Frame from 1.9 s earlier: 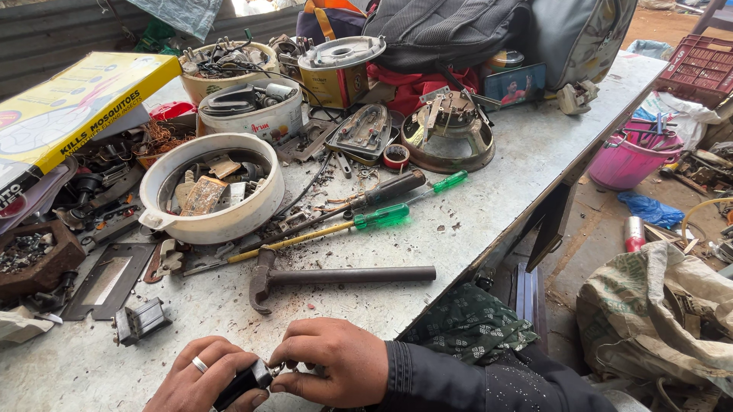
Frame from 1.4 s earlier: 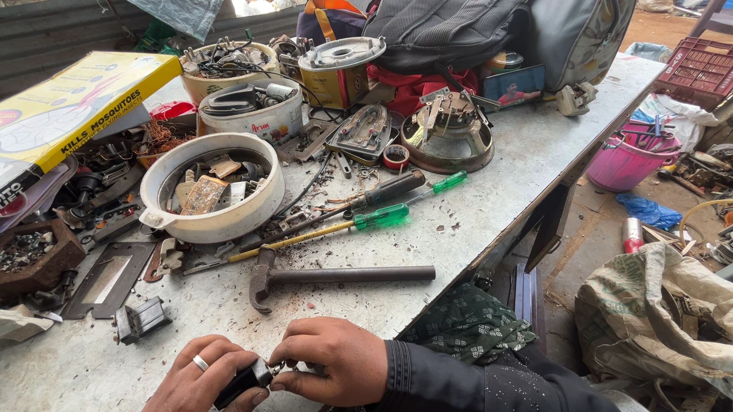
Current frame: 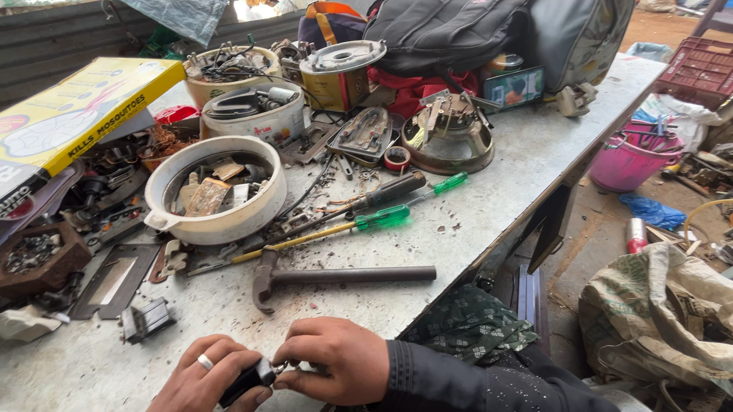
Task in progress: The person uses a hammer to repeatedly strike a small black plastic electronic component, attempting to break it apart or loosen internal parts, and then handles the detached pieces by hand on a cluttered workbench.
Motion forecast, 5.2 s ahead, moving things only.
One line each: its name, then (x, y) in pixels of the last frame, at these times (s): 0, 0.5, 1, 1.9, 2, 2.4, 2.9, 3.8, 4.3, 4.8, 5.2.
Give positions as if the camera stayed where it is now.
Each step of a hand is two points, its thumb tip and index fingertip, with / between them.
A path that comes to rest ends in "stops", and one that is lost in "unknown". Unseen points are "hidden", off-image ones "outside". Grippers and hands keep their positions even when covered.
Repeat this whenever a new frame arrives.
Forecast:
claw hammer: (332, 276) (322, 282) (344, 297) (349, 306) (327, 346) (355, 343) (353, 340) stops
small black plastic component: (250, 380) (248, 365) (244, 353) (243, 350) (244, 350) (228, 363) (233, 358) stops
left hand: (269, 389)/(260, 354) (257, 380)/(252, 345) (247, 365)/(257, 342) (244, 366)/(255, 339) (245, 369)/(255, 343) (240, 374)/(246, 330) (238, 377)/(254, 342) (241, 376)/(258, 344) (249, 376)/(261, 331) (251, 375)/(261, 331) (251, 373)/(257, 325)
right hand: (283, 389)/(278, 367) (304, 320)/(300, 283) (335, 320)/(321, 282) (330, 344)/(311, 302) (323, 355)/(305, 313) (321, 348)/(295, 307) (324, 349)/(286, 315) (336, 347)/(289, 316) stops

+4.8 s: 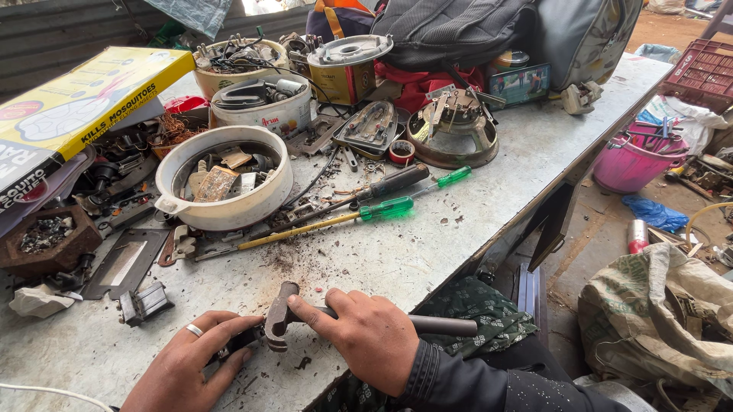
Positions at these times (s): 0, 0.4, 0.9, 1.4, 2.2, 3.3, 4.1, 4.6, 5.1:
claw hammer: (356, 319) (357, 319) (357, 319) (357, 319) (355, 318) (356, 318) (357, 318) (359, 317) (352, 293)

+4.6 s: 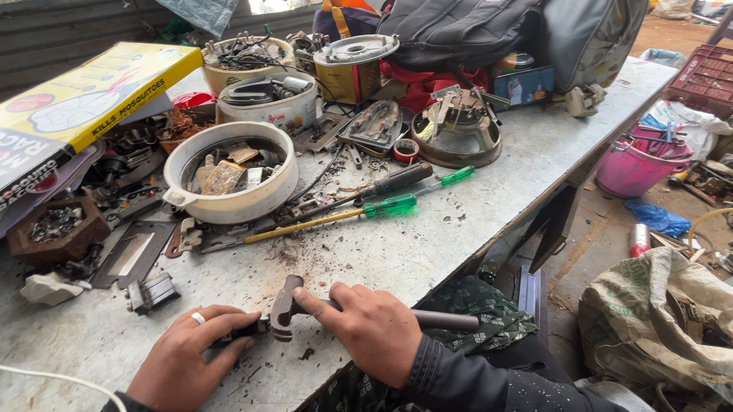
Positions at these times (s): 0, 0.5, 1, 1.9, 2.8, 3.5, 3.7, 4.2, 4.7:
claw hammer: (361, 312) (345, 291) (351, 322) (349, 272) stops
right hand: (339, 323)/(299, 288) (327, 316)/(310, 285) (323, 330)/(293, 297) (279, 339)/(260, 305) (304, 354)/(296, 334) (445, 135)/(434, 133) (444, 117)/(434, 115) outside (288, 346)/(278, 327)

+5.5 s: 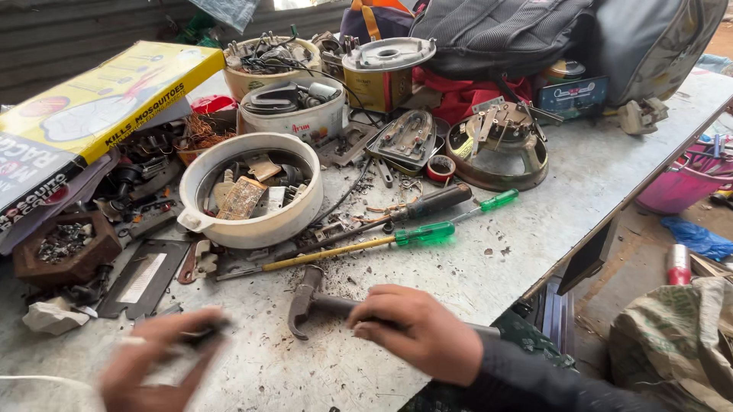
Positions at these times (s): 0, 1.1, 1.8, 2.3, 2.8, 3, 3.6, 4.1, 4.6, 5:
small black plastic component: (202, 335) (248, 354) (230, 354) stops
left hand: (216, 340)/(210, 320) (266, 389)/(273, 371) (328, 375)/(327, 345) (327, 372)/(331, 347) (317, 380)/(315, 355) (318, 385)/(317, 365) (320, 380)/(316, 362) (317, 364)/(309, 360) (317, 370)/(315, 353) (322, 376)/(323, 355)
right hand: (363, 339)/(357, 333) (342, 374)/(327, 359) (347, 374)/(338, 355) (352, 357)/(340, 345) (341, 380)/(338, 367) (346, 379)/(342, 366) (347, 365)/(338, 358) (333, 374)/(337, 359) (339, 376)/(329, 354) (343, 377)/(336, 347)

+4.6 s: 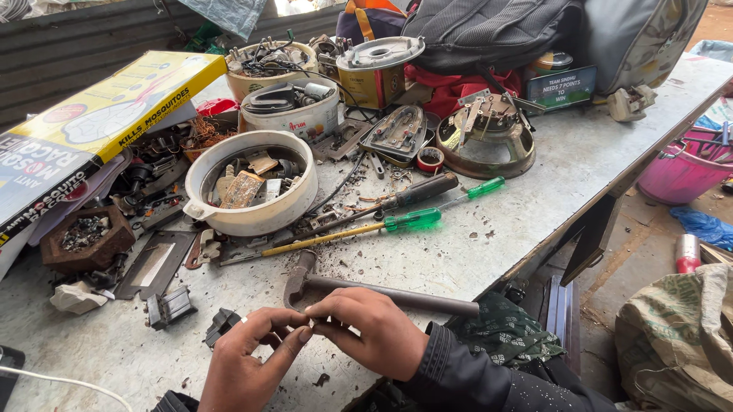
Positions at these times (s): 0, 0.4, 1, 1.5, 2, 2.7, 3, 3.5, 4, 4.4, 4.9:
left hand: (304, 333)/(303, 319) (306, 335)/(307, 317) (294, 345)/(295, 330) (314, 336)/(314, 319) (302, 340)/(303, 324) (303, 343)/(304, 328) (301, 337)/(299, 325) (301, 342)/(302, 326) stops
right hand: (320, 333)/(311, 314) (325, 336)/(319, 310) (455, 172)/(455, 161) (495, 126)/(502, 124) (487, 130)/(494, 126) (495, 128)/(496, 122) (493, 128)/(498, 124) (493, 127)/(499, 124) (491, 130)/(497, 128) (489, 131)/(489, 125) (489, 127)/(492, 125)

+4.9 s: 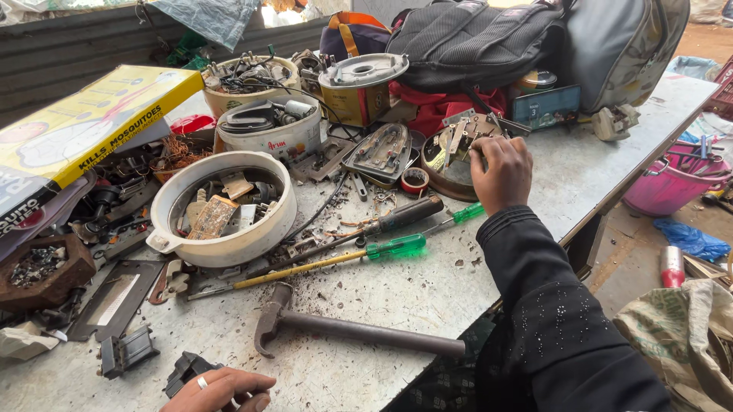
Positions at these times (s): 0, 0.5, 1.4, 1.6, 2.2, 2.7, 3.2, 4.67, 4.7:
claw hammer: (348, 330) (348, 330) (348, 330) (348, 330) (348, 330) (348, 330) (348, 330) (374, 401) (376, 397)
small black plastic component: (189, 373) (189, 373) (189, 373) (189, 373) (189, 373) (189, 373) (189, 373) outside outside
left hand: (270, 389)/(272, 375) (267, 393)/(270, 383) (267, 399)/(270, 388) (268, 397)/(270, 387) (266, 403)/(269, 387) outside/(256, 397) (146, 359)/(143, 338) (243, 405)/(232, 400) (244, 404)/(232, 398)
right hand: (474, 150)/(477, 147) (476, 150)/(482, 148) (488, 149)/(495, 147) (485, 150)/(493, 148) (488, 152)/(496, 152) (452, 193)/(457, 193) (225, 292)/(218, 265) outside/(339, 390) outside/(334, 386)

